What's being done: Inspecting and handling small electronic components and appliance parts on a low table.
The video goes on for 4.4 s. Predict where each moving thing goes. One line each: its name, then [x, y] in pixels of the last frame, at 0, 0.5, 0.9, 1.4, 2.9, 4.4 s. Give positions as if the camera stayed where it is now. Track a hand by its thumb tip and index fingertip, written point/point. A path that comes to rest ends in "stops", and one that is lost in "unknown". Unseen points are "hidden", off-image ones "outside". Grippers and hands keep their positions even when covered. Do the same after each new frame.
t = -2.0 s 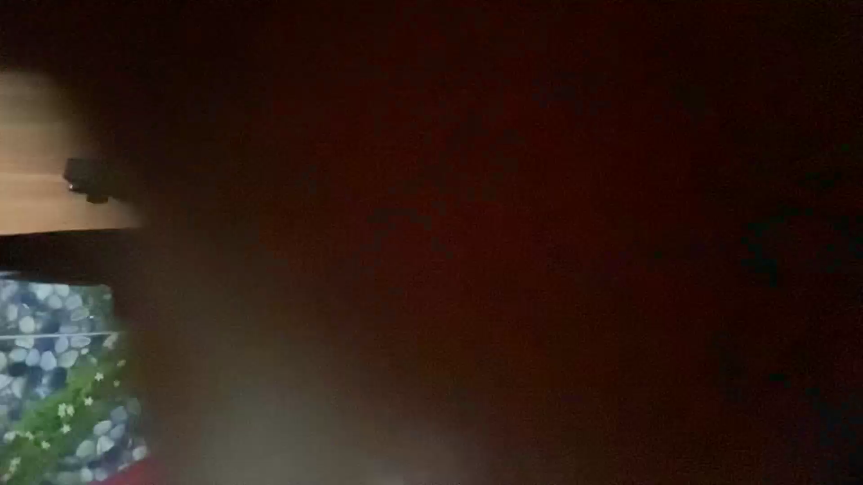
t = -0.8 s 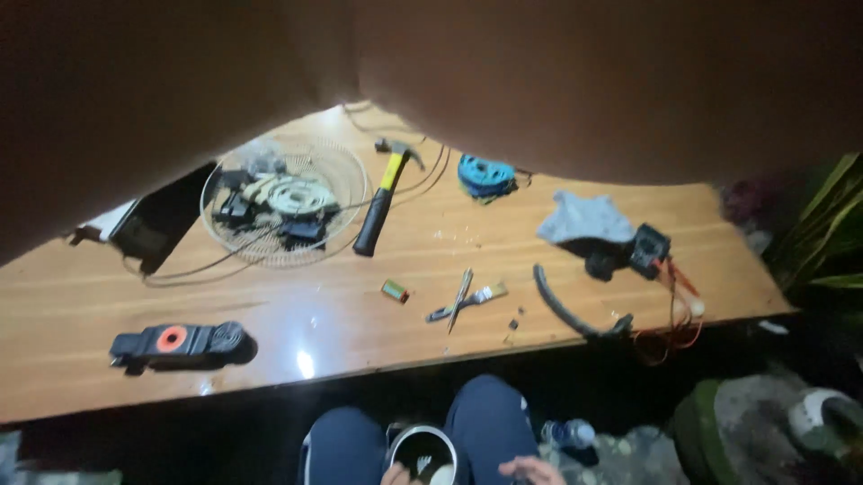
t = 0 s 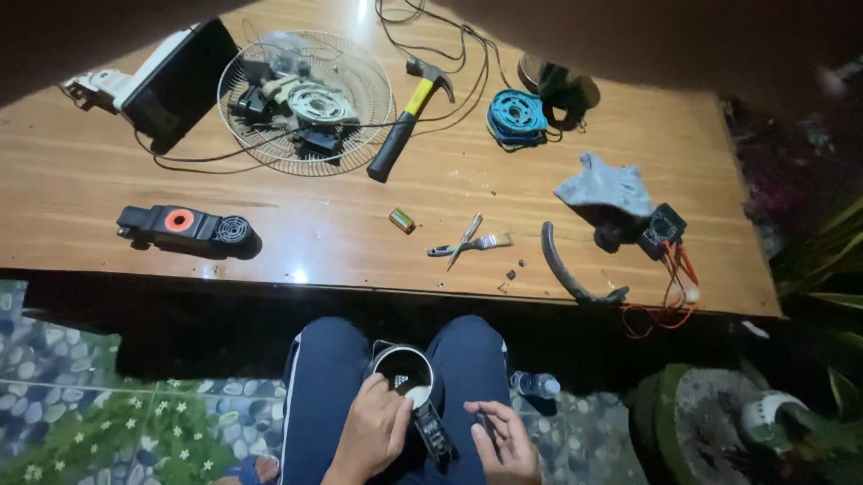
steel kettle with exposed handle mechanism: [406, 383] [402, 393] [394, 395] [396, 400] [396, 395] [376, 222]
small black plastic switch cap: [484, 423] [482, 415] [484, 415] [462, 454] [443, 465] [414, 295]
left hand: [407, 404]/[409, 416] [404, 411]/[406, 428] [396, 408]/[393, 438] [395, 400]/[396, 433] [392, 397]/[392, 431] [360, 208]/[357, 255]
right hand: [478, 439]/[481, 411] [480, 427]/[486, 401] [476, 428]/[491, 402] [447, 471]/[458, 443] [432, 479]/[447, 466] [401, 308]/[420, 293]

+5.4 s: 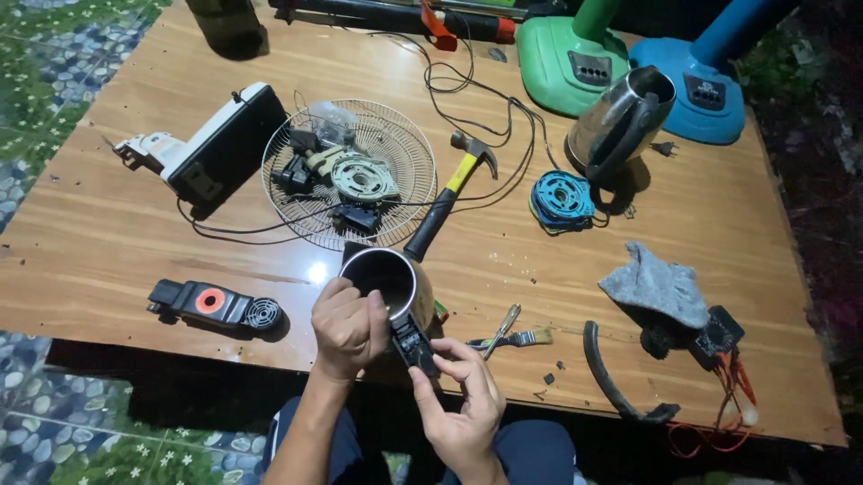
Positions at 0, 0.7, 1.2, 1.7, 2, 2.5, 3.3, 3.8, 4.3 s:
steel kettle with exposed handle mechanism: [390, 295] [378, 286] [378, 281] [377, 283] stops
right hand: [415, 376]/[435, 368] [408, 369]/[429, 358] [420, 377]/[439, 347] [422, 381]/[430, 352] [413, 374]/[426, 350] [412, 372]/[429, 353] [412, 365]/[425, 348] [406, 370]/[422, 354] [406, 368]/[421, 358]

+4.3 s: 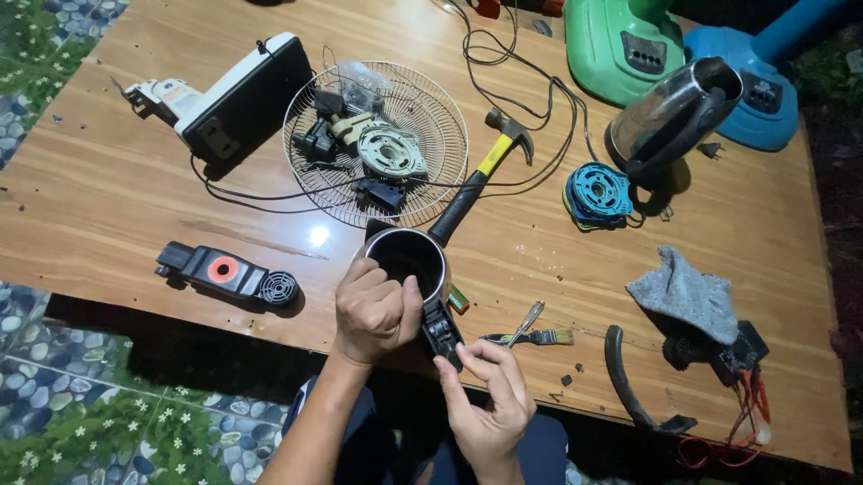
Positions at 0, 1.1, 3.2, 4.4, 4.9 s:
steel kettle with exposed handle mechanism: [410, 275] [411, 274] [422, 289] stops
small black plastic switch cap: [452, 357] [455, 355] [439, 409] [511, 332] [480, 343]
left hand: [406, 273]/[402, 310] [405, 273]/[402, 310] [415, 261]/[410, 297] [427, 273]/[416, 311] [425, 274]/[415, 313]
right hand: [439, 363]/[456, 355] [442, 363]/[462, 353] [434, 413]/[422, 403] [502, 340]/[512, 322] [465, 349]/[485, 324]

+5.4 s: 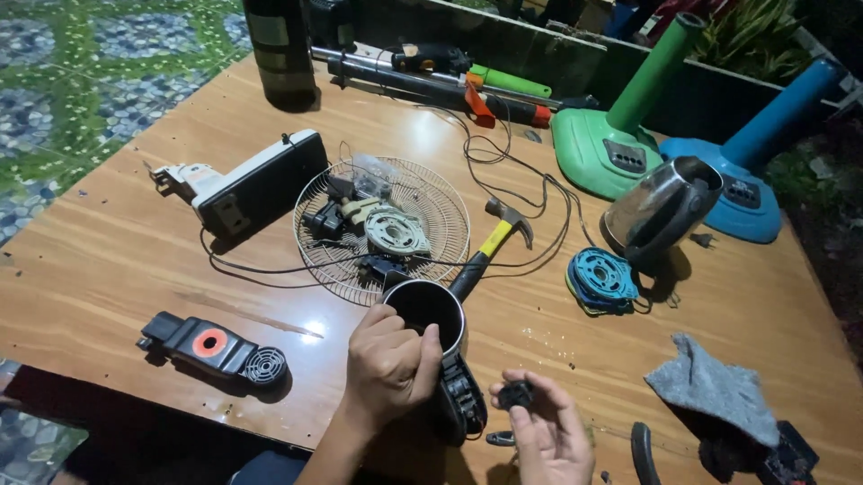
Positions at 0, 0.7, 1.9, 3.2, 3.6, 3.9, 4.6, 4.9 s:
small black plastic switch cap: [514, 395] [492, 408] [471, 419] [480, 418] [480, 415] [476, 416] [476, 423] [478, 423]
right hand: [517, 416]/[528, 379] [497, 436]/[503, 418] [453, 438]/[476, 439] [469, 432]/[491, 438] [467, 430]/[488, 435] [461, 432]/[481, 433] [466, 442]/[483, 448] [467, 443]/[485, 440]

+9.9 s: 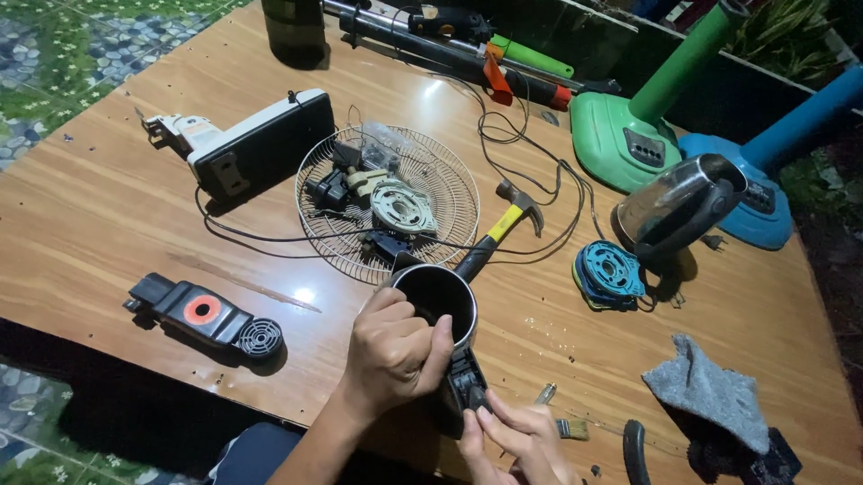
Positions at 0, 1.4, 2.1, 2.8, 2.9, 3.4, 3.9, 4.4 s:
steel kettle with exposed handle mechanism: [438, 326] [424, 317] [404, 308] [438, 324] [438, 323] [432, 326] stops
small black plastic switch cap: [476, 400] [458, 387] [474, 385] [494, 393] [488, 406] [468, 424] stops
left hand: [442, 315]/[424, 361] [448, 342]/[444, 331] [413, 364]/[401, 329] [451, 333]/[441, 348] [450, 325]/[437, 348] [439, 315]/[424, 351] stops
right hand: [469, 419]/[481, 421] [442, 406]/[457, 402] [456, 411]/[471, 403] [495, 419]/[511, 395] [484, 432]/[501, 411] [453, 442]/[479, 439] [450, 440]/[476, 441] [454, 437]/[486, 435]

